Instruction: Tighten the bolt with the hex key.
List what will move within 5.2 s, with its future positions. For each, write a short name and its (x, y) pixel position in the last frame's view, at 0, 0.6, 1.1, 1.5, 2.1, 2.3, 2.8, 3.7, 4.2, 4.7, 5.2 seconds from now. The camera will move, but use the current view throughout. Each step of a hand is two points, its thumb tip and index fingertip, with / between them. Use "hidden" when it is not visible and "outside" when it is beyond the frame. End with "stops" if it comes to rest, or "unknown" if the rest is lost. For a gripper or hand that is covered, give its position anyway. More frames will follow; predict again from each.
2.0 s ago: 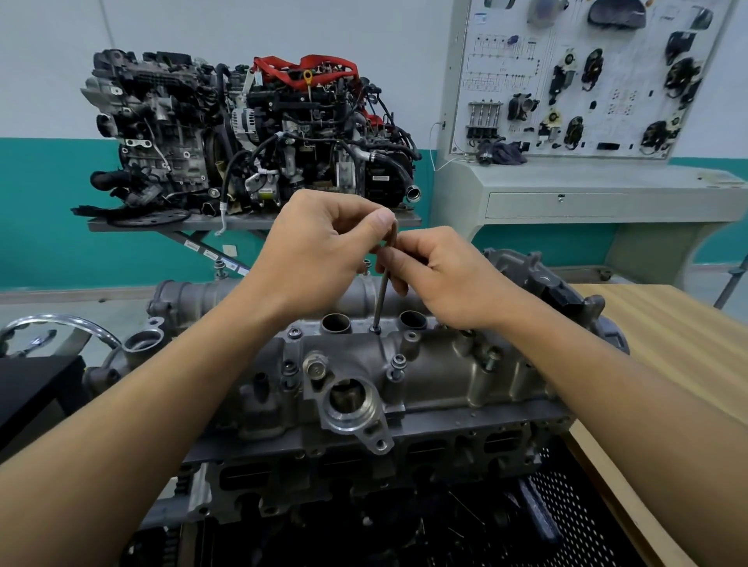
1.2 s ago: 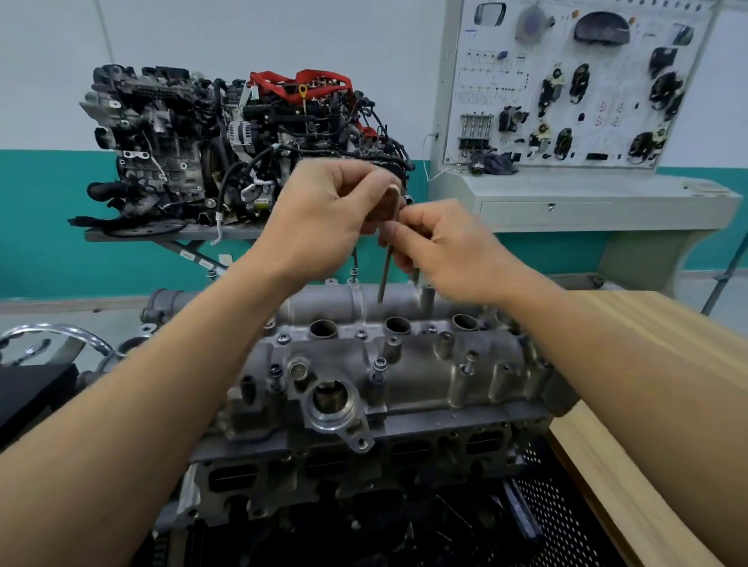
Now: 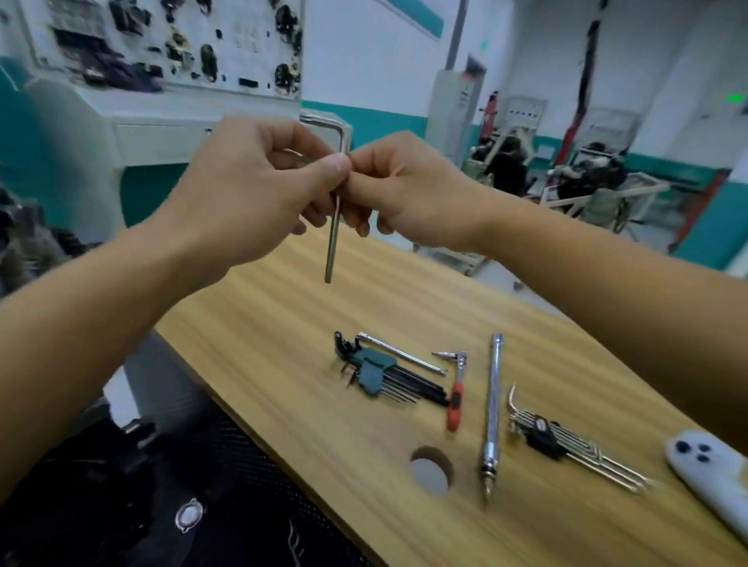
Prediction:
silver L-shaped hex key: (338, 193) (355, 204) (336, 215) (335, 220) (367, 272) (395, 283) (464, 297) (468, 310) (5, 70) outside outside
left hand: (341, 154)/(340, 169) (374, 152)/(369, 160) (348, 164)/(348, 171) (351, 156)/(350, 164) (393, 210)/(388, 221) (423, 227)/(417, 234) (497, 240)/(481, 246) (504, 266)/(494, 264) outside outside outside
right hand: (339, 182)/(340, 215) (358, 194)/(355, 225) (339, 207)/(335, 238) (340, 205)/(336, 240) (372, 256)/(366, 291) (396, 262)/(392, 291) (461, 282)/(460, 310) (463, 293)/(455, 322) (12, 57)/(26, 110) outside outside

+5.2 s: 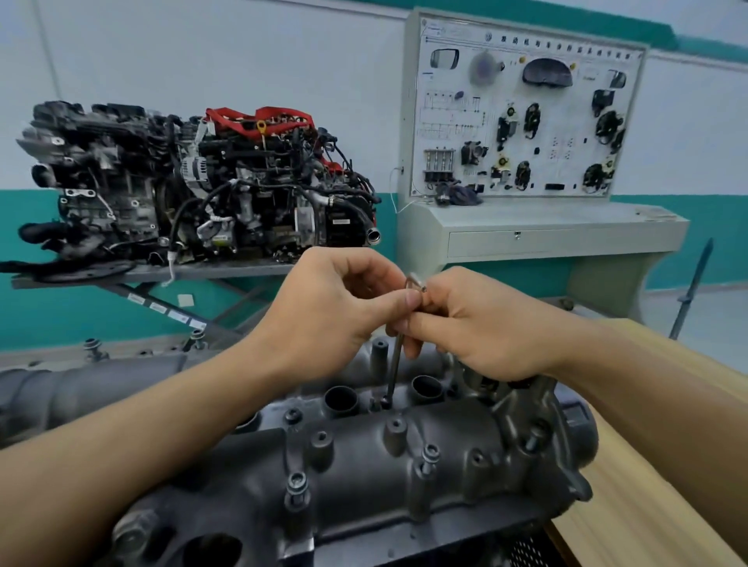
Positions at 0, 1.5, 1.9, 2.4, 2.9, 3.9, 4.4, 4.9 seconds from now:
left hand: (420, 297)/(409, 302) (407, 272)/(411, 294) (378, 257)/(393, 251) (402, 302)/(427, 314) (400, 330)/(408, 326) (420, 313)/(413, 342) (404, 305)/(402, 340) (403, 305)/(405, 337)
right hand: (391, 314)/(415, 354) (385, 328)/(404, 358) (384, 337)/(406, 364) (393, 288)/(395, 288) (381, 277)/(423, 288) (400, 273)/(402, 293) (408, 271)/(456, 314) (345, 269)/(387, 260)

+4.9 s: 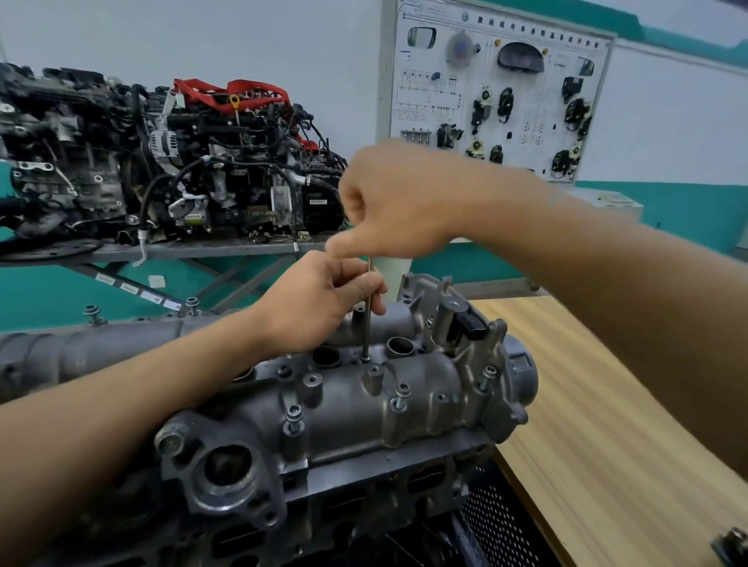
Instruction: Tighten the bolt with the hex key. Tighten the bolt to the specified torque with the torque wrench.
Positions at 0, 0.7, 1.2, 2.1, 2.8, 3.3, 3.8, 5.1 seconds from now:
silver L-shaped hex key: (368, 299) (378, 302) (372, 302) (372, 303) (717, 444) outside outside hidden
long chrome socket extension with bit: hidden hidden hidden hidden outside outside outside (502, 125)
left hand: (380, 273)/(382, 301) (391, 280)/(388, 316) (377, 282)/(382, 308) (377, 285)/(378, 313) (728, 421)/outside outside outside (488, 229)/(491, 223)
right hand: (330, 239)/(367, 232) (381, 251)/(386, 252) (370, 242)/(374, 248) (362, 250)/(382, 262) (713, 376)/outside outside outside (491, 90)/(468, 114)

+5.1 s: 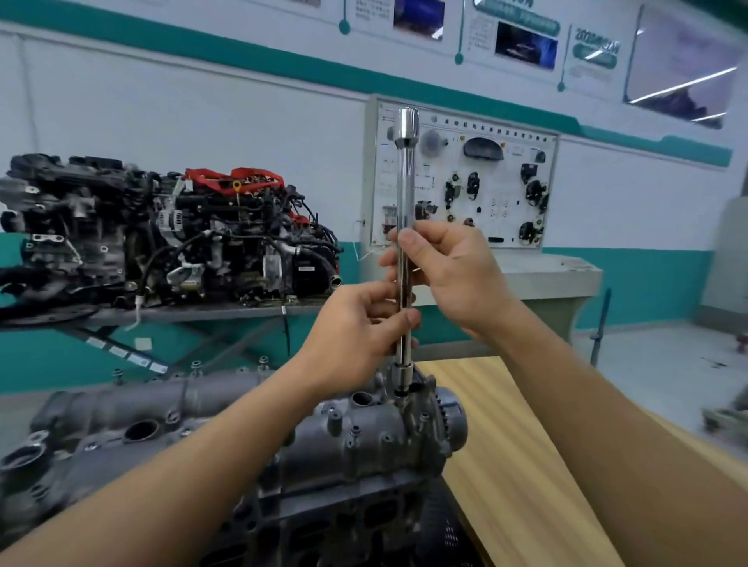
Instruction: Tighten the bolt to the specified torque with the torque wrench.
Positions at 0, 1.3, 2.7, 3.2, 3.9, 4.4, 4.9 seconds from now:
long chrome socket extension with bit: (404, 257) (451, 268) (441, 275) (472, 275) (442, 276) (466, 272) (437, 278)
long steel bolt: (409, 430) (409, 430) (428, 424) (429, 425) stops
left hand: (410, 313)/(414, 308) (447, 320)/(453, 318) (446, 220)/(434, 233) (463, 227)/(464, 230) (433, 243)/(439, 242) (456, 252)/(460, 253) (423, 246)/(429, 247)
right hand: (402, 233)/(388, 248) (449, 246)/(436, 255) (452, 225)/(410, 236) (455, 228)/(433, 232) (449, 240)/(414, 238) (469, 241)/(428, 232) (459, 246)/(426, 244)

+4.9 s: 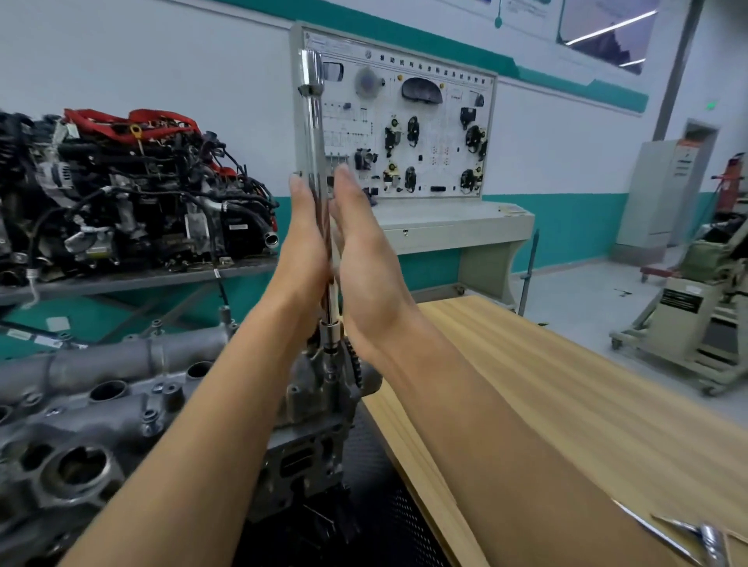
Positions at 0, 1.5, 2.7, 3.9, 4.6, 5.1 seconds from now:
long chrome socket extension with bit: (323, 213) (343, 216) (348, 215) (338, 217) stops
left hand: (304, 176)/(325, 182) (368, 275)/(354, 285) (366, 279)/(357, 280) (355, 287)/(354, 278) (365, 289)/(356, 279) (364, 289)/(347, 256)
right hand: (332, 169)/(317, 177) (323, 143)/(346, 165) (325, 140)/(322, 161) (310, 147)/(335, 147) (309, 157)/(315, 172) (306, 158)/(322, 175)

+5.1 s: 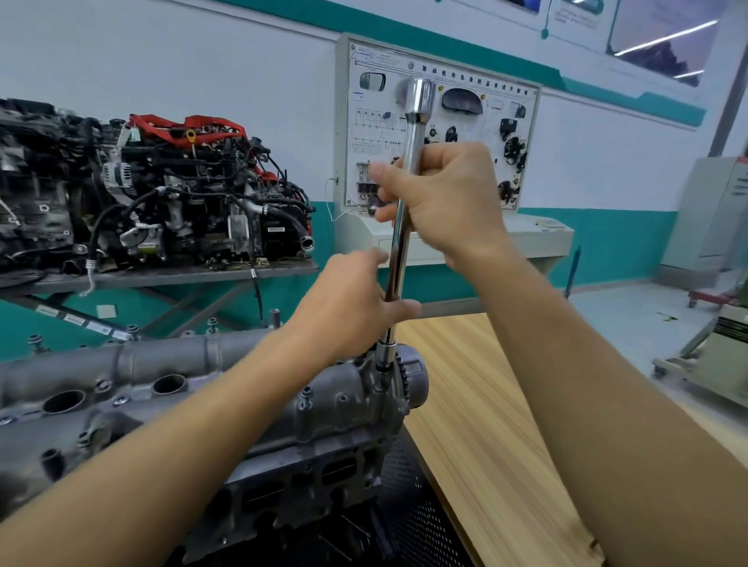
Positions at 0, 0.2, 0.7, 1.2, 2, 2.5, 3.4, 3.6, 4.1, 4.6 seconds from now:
long chrome socket extension with bit: (401, 231) (399, 230) (397, 229) (405, 224) (400, 160) (178, 203) (207, 198) (207, 187) (387, 212) (422, 222)
long steel bolt: (381, 389) (382, 392) hidden hidden (383, 366) (383, 366) (383, 366) (383, 366) hidden hidden
left hand: (420, 303)/(403, 268) (412, 300)/(406, 278) (415, 246)/(403, 322) (426, 255)/(405, 298) (423, 202)/(407, 230) (204, 231)/(204, 239) (232, 223)/(218, 238) (237, 215)/(230, 230) (380, 376)/(346, 367) (391, 359)/(382, 371)
right hand: (375, 170)/(388, 187) (398, 140)/(379, 166) (398, 144)/(390, 188) (406, 141)/(398, 184) (408, 54)/(388, 87) (148, 113)/(138, 134) (199, 128)/(182, 140) (193, 119)/(179, 137) (394, 124)/(376, 134) (444, 136)/(420, 145)

